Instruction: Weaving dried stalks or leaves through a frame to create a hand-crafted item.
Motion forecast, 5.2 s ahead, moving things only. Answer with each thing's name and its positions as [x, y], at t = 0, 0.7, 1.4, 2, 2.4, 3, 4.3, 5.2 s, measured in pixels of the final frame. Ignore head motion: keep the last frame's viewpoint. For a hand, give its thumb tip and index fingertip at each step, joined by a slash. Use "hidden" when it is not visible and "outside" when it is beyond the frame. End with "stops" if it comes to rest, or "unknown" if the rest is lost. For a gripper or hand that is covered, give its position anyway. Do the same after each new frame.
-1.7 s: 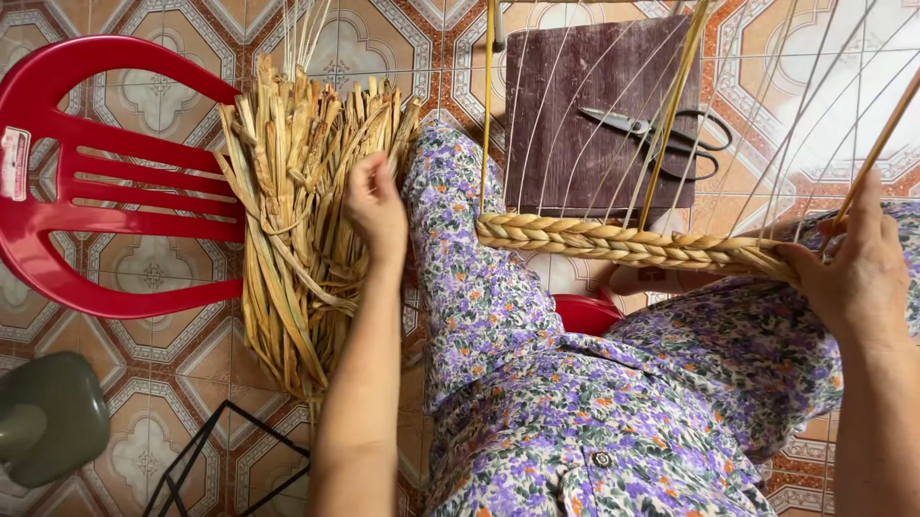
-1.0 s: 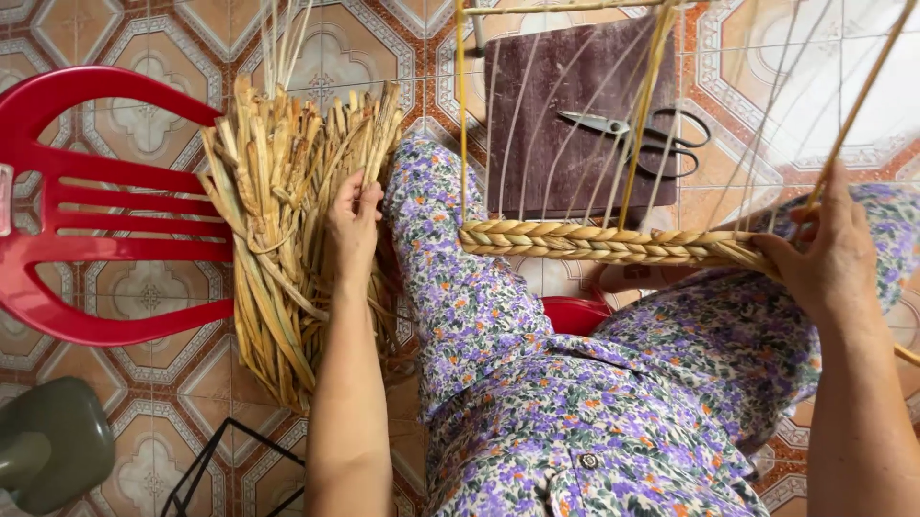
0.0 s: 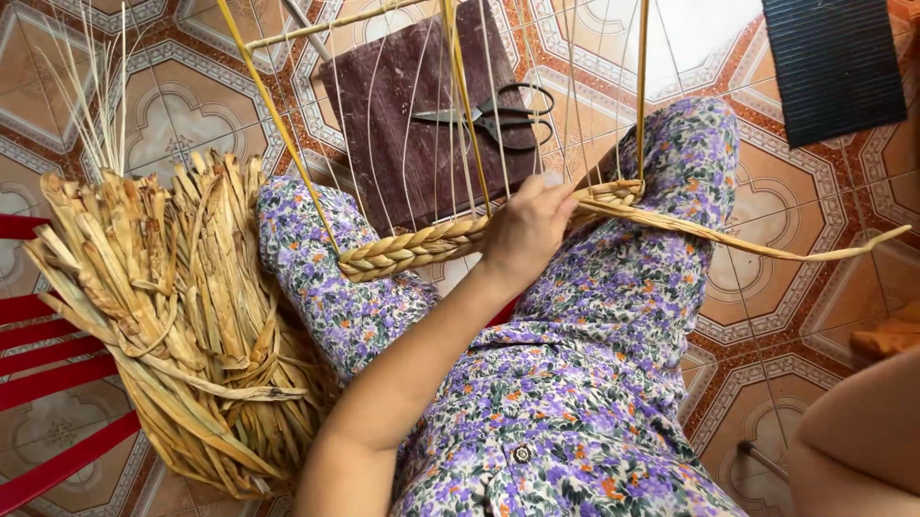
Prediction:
dried stalk strand: [762, 248] [744, 243] [788, 183] [699, 106] [646, 193] [706, 215] [693, 190] [694, 213]
dried stalk strand: hidden [790, 256] [805, 215] [778, 195] [698, 257] [754, 234] [690, 275] [742, 309]
left hand: [576, 204]/[570, 196] [584, 216]/[576, 211] [607, 200]/[604, 189] [578, 185]/[584, 179] [591, 184]/[606, 177] [589, 177]/[585, 150] [614, 183]/[621, 182] [617, 176]/[616, 166]
right hand: [808, 129]/[820, 104] [600, 202]/[592, 184] [649, 186]/[649, 183] [661, 142]/[653, 144] [634, 181]/[639, 164] [617, 222]/[629, 202] [649, 170]/[648, 157] [657, 218]/[665, 208]

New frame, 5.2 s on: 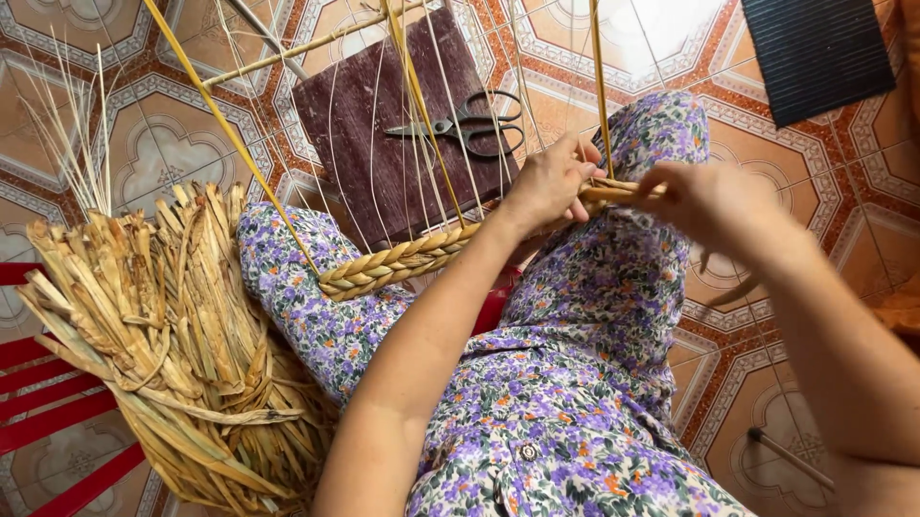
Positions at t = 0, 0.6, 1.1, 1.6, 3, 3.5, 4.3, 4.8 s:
dried stalk strand: [676, 198] [585, 73] [654, 76] [768, 178] [572, 73] [633, 77] [646, 68] [479, 168]
dried stalk strand: [733, 292] [641, 190] [658, 190] [688, 207] [550, 84] [550, 107] [517, 328] [502, 314]
left hand: [596, 167]/[595, 158] [586, 156]/[576, 165] [593, 168]/[599, 166] [627, 184]/[619, 154] [606, 147]/[583, 150] [570, 213]/[571, 212] [597, 154]/[592, 144] [526, 206]/[532, 183]
right hand: [639, 207]/[647, 196] [625, 124]/[606, 106] [661, 138]/[654, 130] [719, 179]/[725, 173] [597, 174]/[594, 135] [618, 191]/[606, 150] [605, 153]/[601, 144] [585, 159]/[591, 152]

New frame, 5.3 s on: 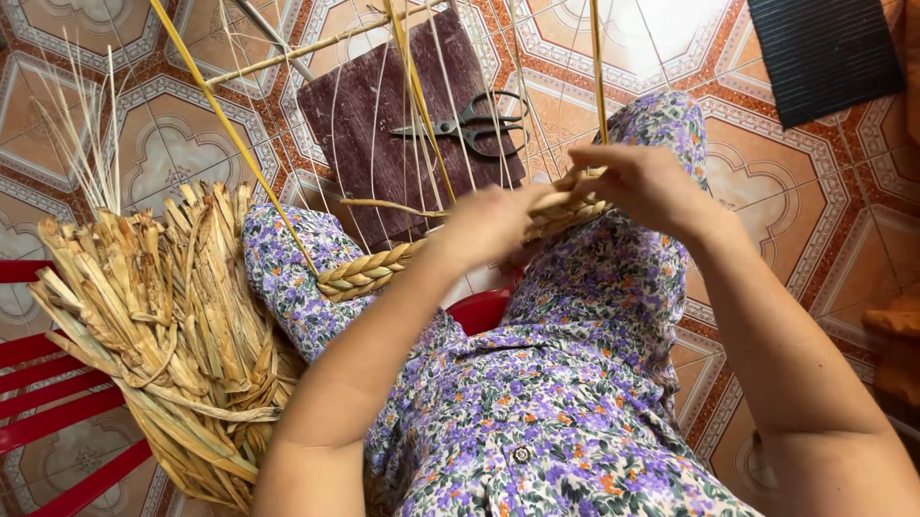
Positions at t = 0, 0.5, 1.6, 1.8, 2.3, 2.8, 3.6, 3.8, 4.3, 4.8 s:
weaving frame with strings and braided rows: [431, 253] [433, 252] [490, 231] [449, 249] [440, 249] [440, 250] [444, 247] [481, 237] [450, 245] [493, 230]
dried stalk strand: [438, 214] [430, 217] [432, 201] [416, 162] [416, 162] [416, 162] [489, 127] [507, 118] [554, 95] [415, 233]
dried stalk strand: [525, 204] [547, 86] [526, 231] [513, 193] [476, 89] [455, 158] [523, 210] [457, 180] [526, 216] [507, 275]
left hand: [526, 218]/[543, 192] [557, 165]/[563, 153] [501, 225]/[494, 222] [560, 247]/[540, 180] [565, 178]/[538, 178] [564, 181]/[554, 158] [516, 227]/[525, 213] [513, 202]/[503, 183] [540, 157]/[531, 171] [505, 219]/[491, 199]
right hand: [590, 170]/[581, 148] [581, 169]/[583, 166] [575, 159]/[582, 155] [576, 154]/[580, 145] [558, 177]/[557, 163] [557, 181]/[553, 169] [569, 162]/[563, 149] [544, 192]/[536, 174] [554, 167]/[550, 167] [541, 179]/[544, 173]

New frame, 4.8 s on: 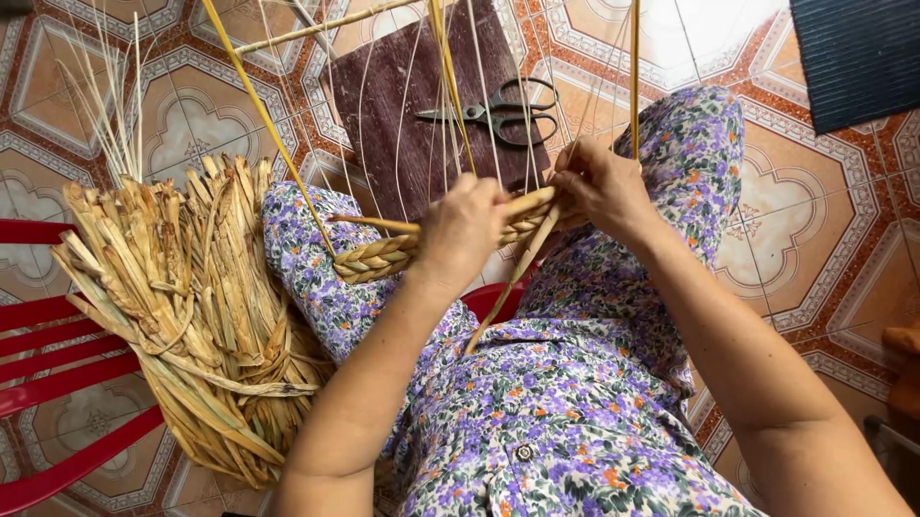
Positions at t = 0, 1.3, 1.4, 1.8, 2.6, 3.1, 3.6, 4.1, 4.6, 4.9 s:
weaving frame with strings and braided rows: [506, 227] [453, 239] [445, 242] [494, 227] [504, 221] [504, 222] [503, 226] [486, 227] [484, 229] [495, 225]
dried stalk strand: [431, 227] [559, 98] [547, 104] [450, 224] hidden hidden [490, 107] [448, 226] hidden hidden
dried stalk strand: [517, 273] [514, 300] [507, 300] [497, 305] [503, 199] [414, 220] [506, 268] [505, 268] [475, 217] [494, 151]
left hand: [519, 216]/[506, 195] [546, 188]/[544, 179] [544, 196]/[542, 172] [488, 222]/[479, 219] [504, 201]/[492, 206] [510, 198]/[498, 187] [517, 168]/[522, 170] [485, 217]/[477, 206] [478, 229]/[479, 207] [496, 186]/[492, 171]
right hand: [558, 177]/[560, 171] [551, 171]/[547, 168] [539, 180]/[533, 177] [533, 191]/[531, 186] [522, 200]/[521, 191] [525, 201]/[526, 192] [539, 184]/[538, 176] [519, 197]/[520, 188] [511, 206]/[505, 189] [515, 193]/[516, 179]

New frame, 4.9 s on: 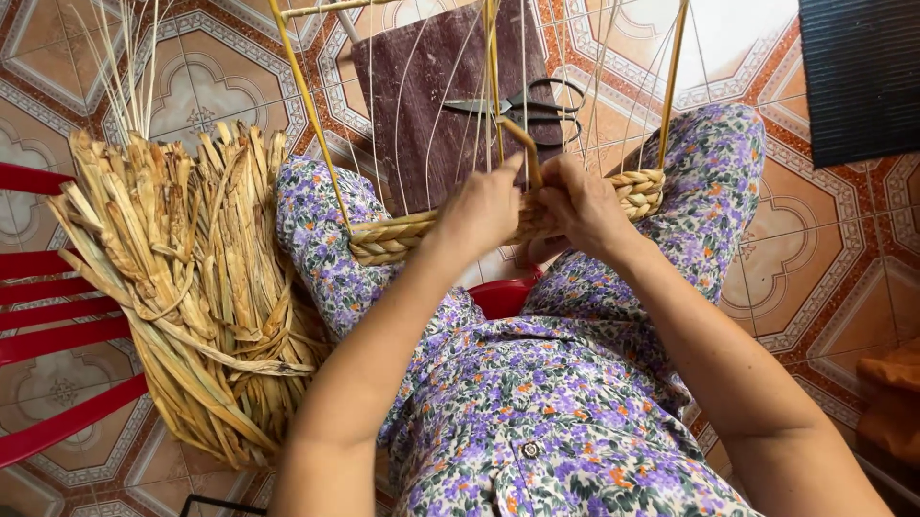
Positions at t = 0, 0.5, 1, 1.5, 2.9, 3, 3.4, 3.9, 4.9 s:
weaving frame with strings and braided rows: [520, 220] [508, 220] [513, 223] [512, 227] [486, 232] stops
dried stalk strand: hidden hidden hidden [516, 117] [472, 199] [482, 191] hidden hidden hidden
dried stalk strand: [529, 146] [503, 205] [513, 216] hidden [431, 247] [441, 252] [464, 265] [455, 264] [441, 274]
left hand: [527, 181]/[524, 166] [496, 204]/[486, 198] [490, 228]/[505, 206] [514, 198]/[506, 192] [416, 248]/[430, 233] [430, 227]/[448, 216] [498, 196]/[496, 185] [459, 229]/[452, 229] [89, 156]/[88, 162]
right hand: [545, 191]/[547, 177] [533, 200]/[527, 189] [539, 185]/[537, 172] [527, 183]/[535, 166] [500, 214]/[496, 194] [499, 205]/[499, 192] [503, 193]/[505, 189] [495, 200]/[501, 189] [550, 185]/[538, 180]

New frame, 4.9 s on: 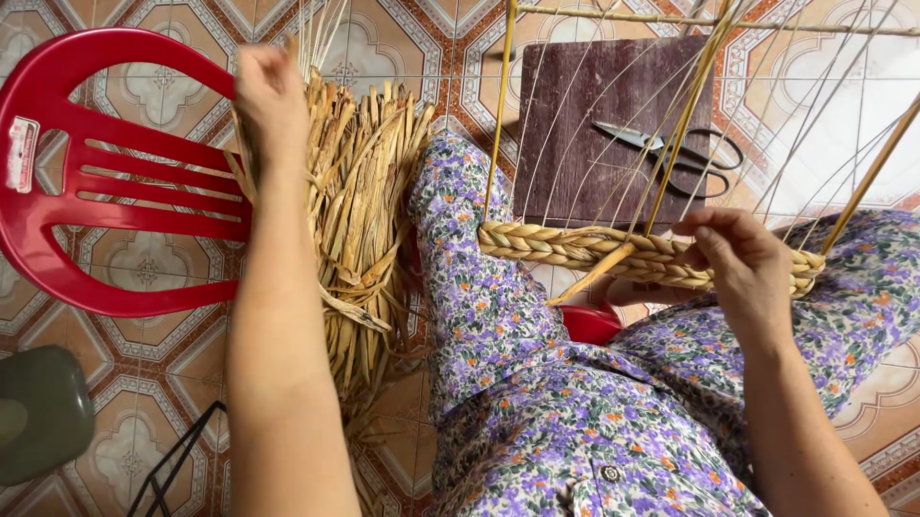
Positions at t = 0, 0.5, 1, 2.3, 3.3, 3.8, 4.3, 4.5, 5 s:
long dried stalk with thin curled tip: [287, 65] [521, 190] [487, 254] [469, 217] [470, 225] [467, 227] [474, 282] [478, 269] [474, 230]
left hand: [287, 55]/[284, 61] [618, 180]/[622, 163] [636, 228]/[638, 214] [613, 222]/[596, 212] [630, 237]/[653, 208] [591, 268]/[584, 235] [581, 250]/[574, 252] [595, 258]/[588, 234] [585, 226]/[581, 216]
right hand: [700, 228]/[689, 220] [673, 226]/[684, 195] [649, 226]/[654, 208] [614, 233]/[624, 223] [613, 240]/[617, 234] [618, 208]/[628, 201] [617, 208]/[623, 214] [620, 208]/[625, 213] [599, 229]/[605, 213]

